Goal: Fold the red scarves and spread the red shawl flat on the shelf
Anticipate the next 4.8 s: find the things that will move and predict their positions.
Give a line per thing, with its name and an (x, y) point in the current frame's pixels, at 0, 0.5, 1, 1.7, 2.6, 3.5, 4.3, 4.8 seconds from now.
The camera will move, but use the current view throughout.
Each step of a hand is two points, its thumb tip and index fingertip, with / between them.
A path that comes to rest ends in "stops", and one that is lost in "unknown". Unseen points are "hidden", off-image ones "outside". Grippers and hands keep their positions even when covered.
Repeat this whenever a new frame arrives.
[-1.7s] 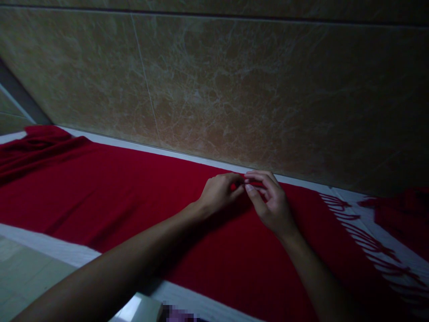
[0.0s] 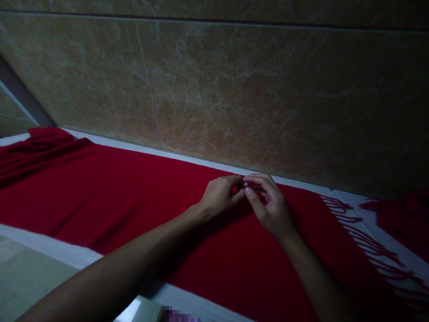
red fringed shawl: (196, 222) (196, 222) (196, 222) (196, 222) (193, 224) (182, 217) (178, 215) (186, 221)
right hand: (247, 189)/(243, 183) (248, 189)/(243, 183) (248, 188)/(244, 183) (252, 186)/(248, 180) (240, 198)/(242, 186) (281, 227)/(282, 207) (375, 276)/(360, 248) (257, 196)/(258, 185)

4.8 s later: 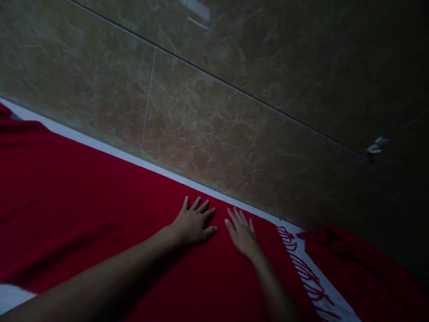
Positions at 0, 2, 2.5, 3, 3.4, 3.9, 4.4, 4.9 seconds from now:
red fringed shawl: (151, 241) (155, 230) (159, 232) (160, 237) (165, 237) stops
right hand: (226, 219)/(229, 209) (251, 224)/(251, 216) (251, 225)/(253, 215) (252, 220)/(252, 211) (223, 218)/(220, 210) (223, 222)/(221, 213) stops

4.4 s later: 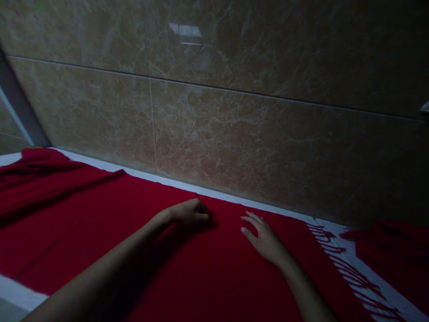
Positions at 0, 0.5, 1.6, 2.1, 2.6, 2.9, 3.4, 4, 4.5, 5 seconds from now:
red fringed shawl: (184, 246) (185, 247) (174, 252) (173, 251) (176, 255) (176, 253) (180, 255) stops
right hand: (242, 228)/(239, 219) (242, 228)/(239, 219) (241, 228)/(239, 218) (241, 228)/(238, 219) (240, 228)/(238, 218) (240, 228)/(238, 218) (241, 228)/(238, 219) (253, 224)/(239, 221) (253, 223)/(240, 223) (250, 221)/(239, 223)

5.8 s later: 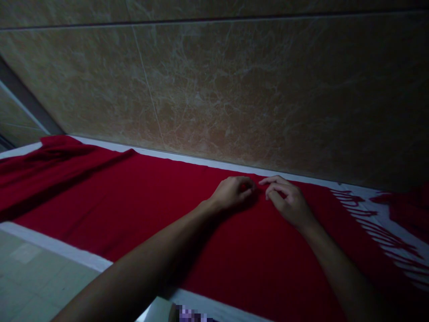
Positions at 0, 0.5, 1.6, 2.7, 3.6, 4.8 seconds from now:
left hand: (252, 191)/(255, 191) (251, 192)/(255, 192) (260, 187)/(260, 187) (261, 189)/(259, 188) (262, 189)/(260, 188) (267, 188)/(260, 189)
right hand: (269, 190)/(268, 201) (268, 190)/(266, 197) (263, 186)/(260, 183) stops

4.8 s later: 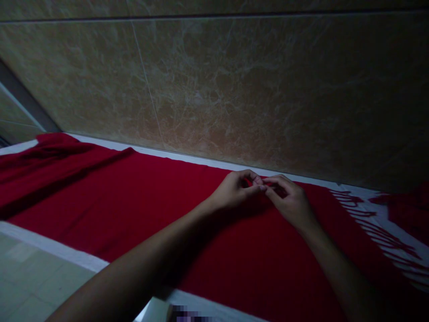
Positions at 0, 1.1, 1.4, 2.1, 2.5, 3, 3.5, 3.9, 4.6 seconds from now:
left hand: (268, 188)/(261, 189) (259, 189)/(265, 185) (259, 189)/(262, 187) (261, 194)/(265, 193) stops
right hand: (263, 186)/(261, 184) (264, 187)/(259, 184) (262, 189)/(257, 186) (267, 185)/(259, 179) (266, 186)/(259, 179) (269, 185)/(259, 179) (274, 189)/(261, 184) (277, 190)/(262, 187) (275, 192)/(263, 187)

